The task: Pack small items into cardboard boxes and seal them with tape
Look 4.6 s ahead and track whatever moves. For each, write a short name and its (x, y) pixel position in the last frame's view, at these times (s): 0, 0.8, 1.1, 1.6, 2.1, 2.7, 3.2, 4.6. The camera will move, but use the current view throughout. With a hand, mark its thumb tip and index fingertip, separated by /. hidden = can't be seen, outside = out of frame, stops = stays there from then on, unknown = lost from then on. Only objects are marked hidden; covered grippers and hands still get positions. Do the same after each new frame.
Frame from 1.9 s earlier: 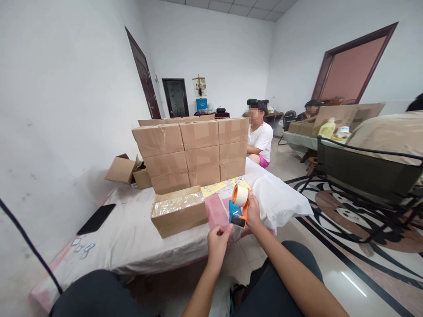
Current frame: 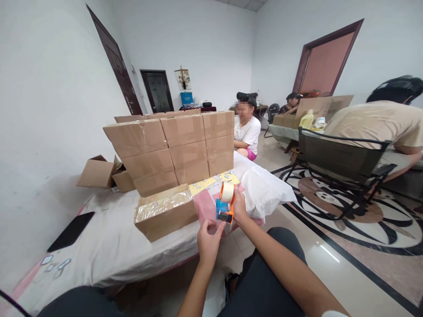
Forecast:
orange and blue tape dispenser: (226, 202) (226, 202) (225, 203) (225, 203) (226, 203) (228, 194) hidden (220, 210)
left hand: (222, 223)/(217, 228) (224, 225)/(218, 225) (220, 222)/(217, 223) (218, 222)/(215, 223) (217, 221)/(214, 222) (219, 221)/(219, 228) (221, 222)/(220, 229) (223, 229)/(218, 238)

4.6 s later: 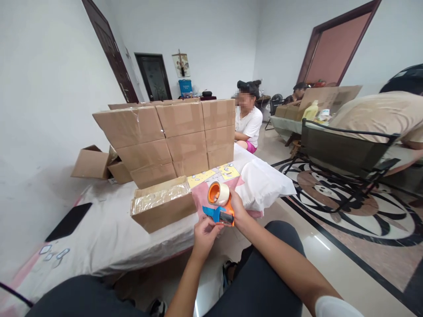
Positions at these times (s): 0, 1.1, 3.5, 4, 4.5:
orange and blue tape dispenser: (219, 203) (220, 209) (210, 178) stops
strip of clear tape: hidden hidden (174, 197) (176, 189) (176, 189)
right hand: (224, 186)/(220, 189) (222, 181)/(222, 194) (175, 203)/(178, 205) (178, 192)/(183, 196) (175, 197)/(181, 201)

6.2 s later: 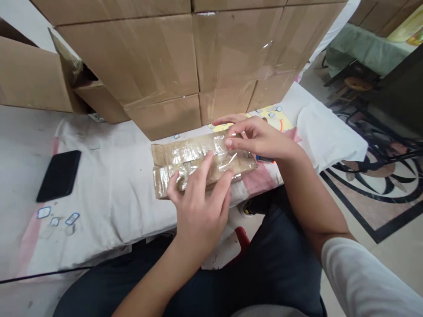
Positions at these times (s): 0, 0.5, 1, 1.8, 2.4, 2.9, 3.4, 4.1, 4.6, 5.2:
small cardboard box with shiny taped flaps: (202, 164) (198, 165) (193, 167) (192, 165) (211, 165) (379, 126) (307, 87) stops
small plain cardboard box: (36, 75) (36, 75) (36, 75) (36, 75) (36, 75) (36, 75) (36, 75) (33, 84) (26, 95) (164, 143)
strip of clear tape: (226, 154) (214, 152) hidden hidden hidden hidden hidden hidden hidden hidden
left hand: (227, 186)/(230, 172) (230, 187)/(235, 176) (232, 185)/(238, 170) (228, 187)/(241, 175) (235, 201)/(261, 194) unknown
right hand: (223, 145)/(229, 151) (217, 148)/(227, 146) (219, 142)/(228, 131) (218, 160)/(217, 138) (251, 208)/(264, 155) outside (313, 79)/(346, 60) (26, 68)/(15, 48) (66, 123)/(60, 120) (188, 136)/(176, 146)

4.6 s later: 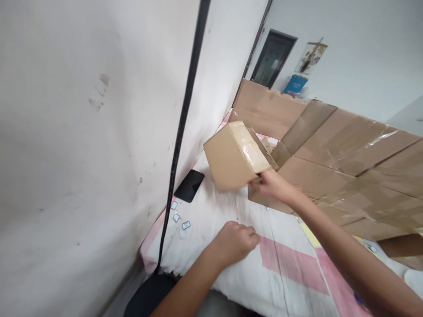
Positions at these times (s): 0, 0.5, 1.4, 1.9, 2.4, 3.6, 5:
small plain cardboard box: (236, 157) (278, 219) (294, 235) (314, 249) (340, 294) (343, 311) (342, 307)
green and white spouted pouch: (225, 160) (225, 160) (226, 158) (241, 172) (283, 211) outside (301, 284)
left hand: (248, 237)/(248, 243) (261, 236)/(263, 239) (229, 165)/(224, 159) unknown
right hand: (250, 182)/(246, 177) (321, 240)/(303, 238) (347, 265)/(336, 264) (354, 295)/(358, 294) outside outside outside

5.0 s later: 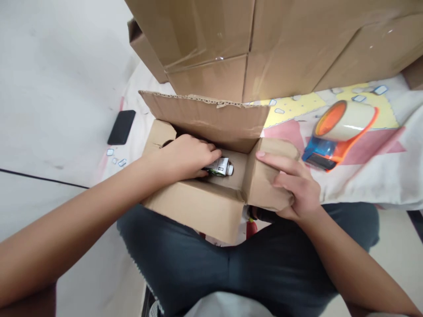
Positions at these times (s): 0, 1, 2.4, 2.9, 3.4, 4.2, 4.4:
orange and blue tape dispenser: (338, 132) (338, 132) (338, 132) (330, 141) (337, 154) (320, 265) (346, 244)
small plain cardboard box: (211, 172) (202, 180) (203, 170) (208, 163) (216, 163) (206, 162) (206, 162)
green and white spouted pouch: (218, 166) (219, 176) hidden hidden hidden hidden hidden
left hand: (205, 171)/(214, 158) (212, 174)/(217, 161) (170, 180)/(179, 152) (191, 178)/(193, 150) (204, 169)/(209, 142) (351, 312)/(318, 199) (357, 307)/(320, 245)
right hand: (266, 203)/(268, 195) (281, 205)/(271, 207) (283, 140)/(276, 124) (342, 135)/(356, 131) (359, 155)/(345, 152) (370, 304)/(330, 226) (391, 271)/(361, 211)

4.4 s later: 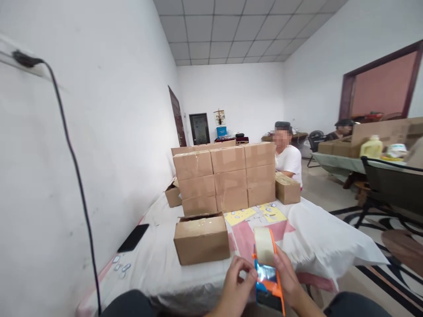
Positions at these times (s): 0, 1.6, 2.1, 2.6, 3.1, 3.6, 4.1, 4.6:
orange and blue tape dispenser: (267, 267) (262, 257) (263, 266) (276, 250) (260, 236) (265, 239) stops
strip of clear tape: hidden hidden hidden hidden hidden (222, 248) (217, 221) (202, 217)
left hand: (256, 268)/(254, 267) (261, 280)/(258, 294) (265, 288)/(258, 303) (252, 285)/(248, 302) (244, 267)/(241, 283) (223, 250)/(215, 262) (204, 234)/(200, 222) (203, 238)/(199, 218)
right hand: (271, 261)/(260, 243) (270, 234)/(268, 246) (267, 236)/(263, 244) (278, 224)/(274, 232) (267, 223)/(268, 223) (224, 245)/(219, 247) (219, 215)/(217, 209) (201, 219)/(200, 211)

